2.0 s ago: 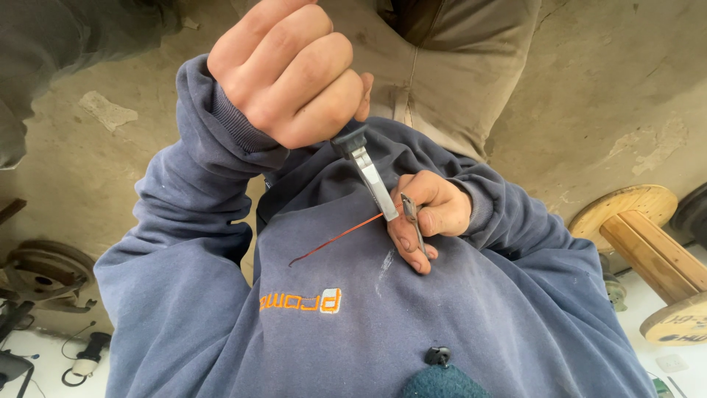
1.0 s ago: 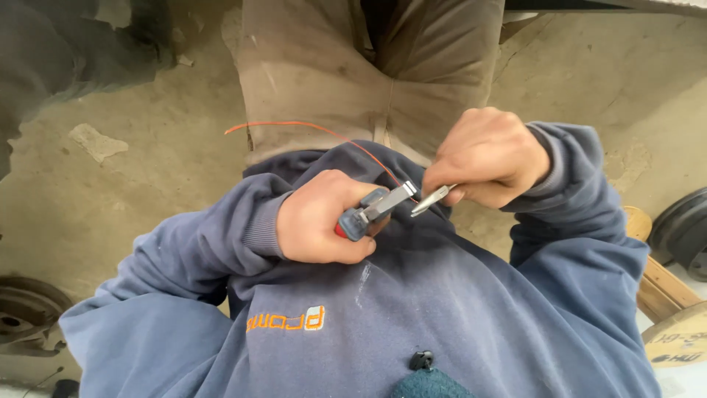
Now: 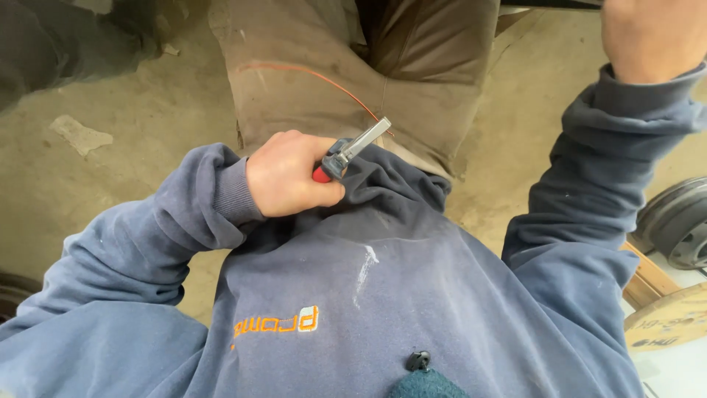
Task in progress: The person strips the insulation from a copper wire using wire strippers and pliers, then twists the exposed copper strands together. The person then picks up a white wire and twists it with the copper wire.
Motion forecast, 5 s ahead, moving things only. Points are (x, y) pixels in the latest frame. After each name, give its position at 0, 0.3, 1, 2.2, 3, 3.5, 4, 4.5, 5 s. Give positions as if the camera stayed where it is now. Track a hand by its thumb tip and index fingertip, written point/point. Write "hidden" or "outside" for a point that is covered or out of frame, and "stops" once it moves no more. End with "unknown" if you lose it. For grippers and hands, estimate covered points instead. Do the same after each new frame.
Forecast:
red and blue handled pliers: (337, 160) (343, 161) (361, 155) (364, 148) (350, 138) (347, 133) (353, 141) (363, 128) (331, 121)
piece of copper wire: (326, 80) (312, 101) (323, 132) (332, 98) (315, 130) (274, 137) (260, 189) (396, 142) (413, 103)
dark-handled knife: hidden (635, 18) (449, 169) (442, 143) (401, 129) (453, 102) hidden hidden hidden
left hand: (337, 191)/(332, 179) (346, 183)/(339, 171) (369, 171)/(377, 147) (365, 177)/(388, 121) (354, 155)/(363, 106) (348, 116)/(350, 108) (360, 133)/(356, 121) (388, 157)/(392, 139) (334, 131)/(340, 105)
right hand: outside/(651, 1) (626, 19)/outside (408, 145)/(420, 135) (407, 120)/(419, 113) (376, 127)/(378, 117) (424, 99)/(425, 96) (606, 18)/(630, 19) (398, 141)/(403, 130) (422, 104)/(425, 99)

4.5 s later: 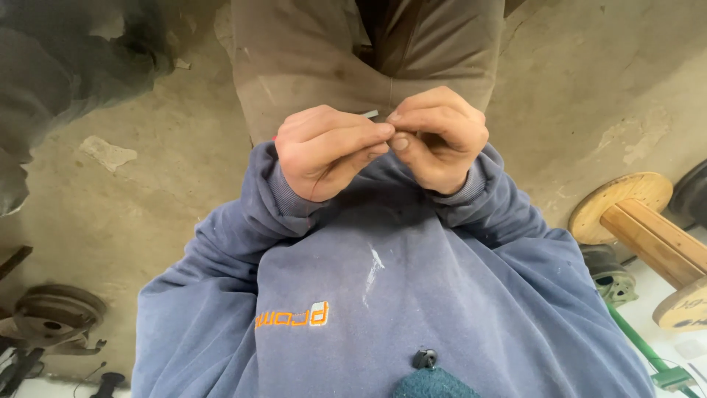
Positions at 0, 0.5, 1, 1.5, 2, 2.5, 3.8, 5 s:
red and blue handled pliers: (356, 119) (331, 115) (366, 121) (405, 127) (448, 134) (424, 130) (434, 133) (414, 123)
piece of copper wire: (391, 132) (409, 89) (369, 94) (322, 173) (315, 193) (326, 188) (392, 121) hidden
left hand: (384, 147)/(385, 129) (335, 124)/(339, 99) (363, 103)/(363, 103) (357, 98)/(373, 92) (361, 108)/(369, 109) (375, 106)/(381, 108) (383, 128)/(383, 122) (386, 145)/(391, 135)
right hand: (394, 130)/(398, 119) (418, 90)/(421, 85) (380, 96)/(386, 88) (357, 121)/(354, 108) (488, 121)/(456, 108) (416, 182)/(394, 150) (418, 133)/(419, 98) (396, 107)/(412, 76)

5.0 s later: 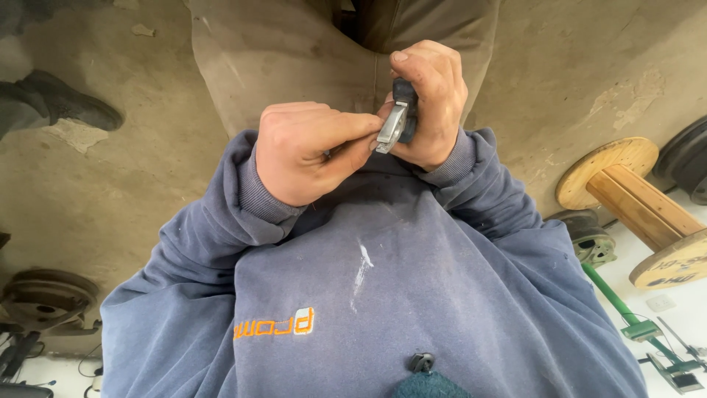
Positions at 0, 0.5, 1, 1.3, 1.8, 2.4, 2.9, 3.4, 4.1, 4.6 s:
red and blue handled pliers: (402, 111) (403, 115) (401, 118) (400, 120) (402, 119) (398, 116) (398, 115) (407, 99) (616, 60) outside
piece of copper wire: hidden hidden hidden hidden hidden hidden hidden (382, 108) (329, 170) (320, 168)
left hand: (371, 138)/(376, 126) (373, 145)/(376, 135) (369, 145)/(373, 136) (367, 147)/(375, 137) (368, 145)/(379, 134) (369, 139)/(375, 128) (373, 136)/(377, 122) (369, 119)/(372, 106) (371, 120)/(380, 96) (364, 112)/(364, 100)
right hand: (381, 91)/(401, 55) (380, 96)/(402, 59) (384, 95)/(402, 64) (387, 95)/(400, 73) (391, 93)/(401, 75) (381, 98)/(396, 73) (380, 102)/(395, 74) (382, 101)/(389, 64) (578, 73)/(645, 25) outside

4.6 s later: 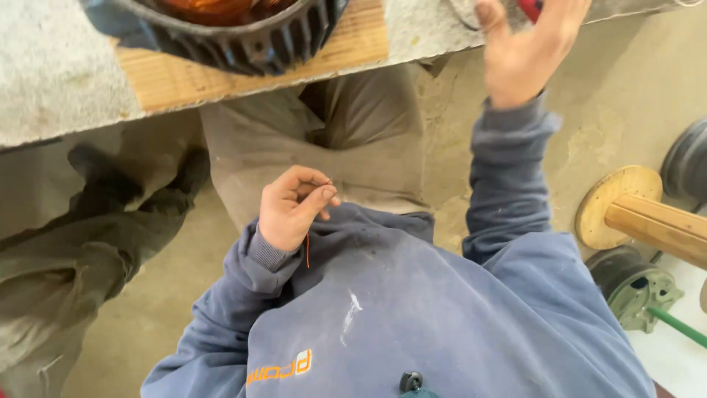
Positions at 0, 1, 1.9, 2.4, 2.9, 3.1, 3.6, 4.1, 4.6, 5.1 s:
red and blue handled pliers: (531, 9) outside stops
piece of copper wire: (308, 238) hidden hidden hidden (335, 182) (333, 183) (325, 176) (317, 169) (309, 161) (323, 145)
left hand: (329, 189)/(328, 181) (331, 196)/(330, 191) (343, 197)/(343, 199) (337, 197)/(338, 197) (337, 196)/(338, 185) (334, 198)/(333, 188) (323, 198)/(322, 191) (323, 192)/(320, 185) (303, 168)/(302, 168) (300, 162)/(298, 160)
right hand: (483, 1)/outside (383, 150)/(385, 148) (397, 117)/(405, 116) (336, 177)/(338, 167) (340, 183)/(340, 174) (339, 183)/(339, 175) (336, 184)/(338, 178) (332, 174)/(334, 169) (315, 161)/(318, 153) (323, 150)/(322, 143)

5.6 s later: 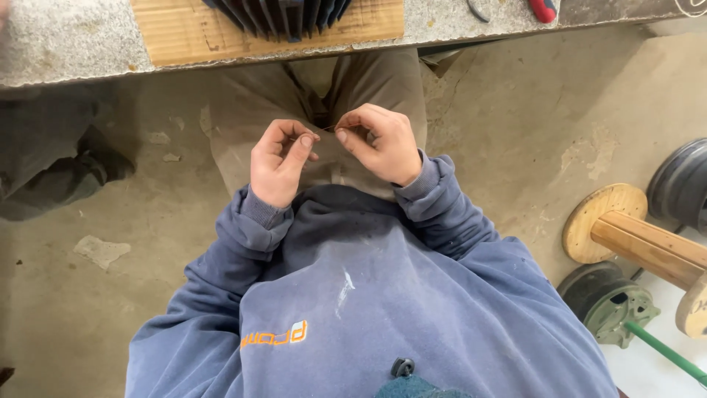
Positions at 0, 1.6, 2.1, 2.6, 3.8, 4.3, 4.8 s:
long white wire: (692, 7) (692, 7) (692, 7) (692, 7) (496, 106) (357, 152) (352, 201)
left hand: (307, 138)/(307, 133) (319, 139)/(325, 135) (322, 140)/(327, 139) (327, 141)/(332, 141) (371, 132)/(372, 129) unknown
right hand: (341, 133)/(342, 125) (367, 133)/(363, 118) unknown

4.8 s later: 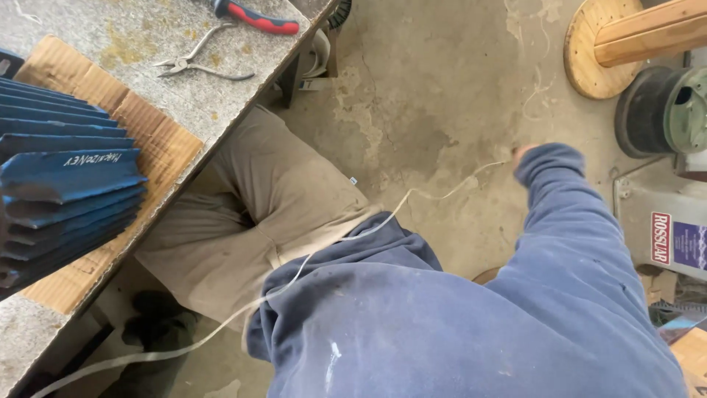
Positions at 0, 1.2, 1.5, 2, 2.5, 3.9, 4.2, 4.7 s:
piece of copper wire: hidden hidden (184, 206) (190, 206) hidden (198, 210) (196, 211) (209, 229)
long white wire: (331, 243) (213, 140) (213, 151) (217, 159) (216, 158) (200, 137) (201, 148) (207, 146)
left hand: (31, 384)/(26, 386) (205, 227)/(204, 222) (189, 230)/(187, 221) (198, 230)/(194, 218) (210, 230)/(207, 213) (209, 223)/(215, 212) (209, 225)/(211, 213) (219, 229)/(218, 215)
right hand: (516, 163)/(519, 154) (223, 223)/(194, 209) (234, 213)/(223, 211) (236, 214)/(228, 213) (224, 215)/(218, 206) (225, 231)/(203, 235) (208, 237)/(192, 238) (206, 228)/(195, 230)

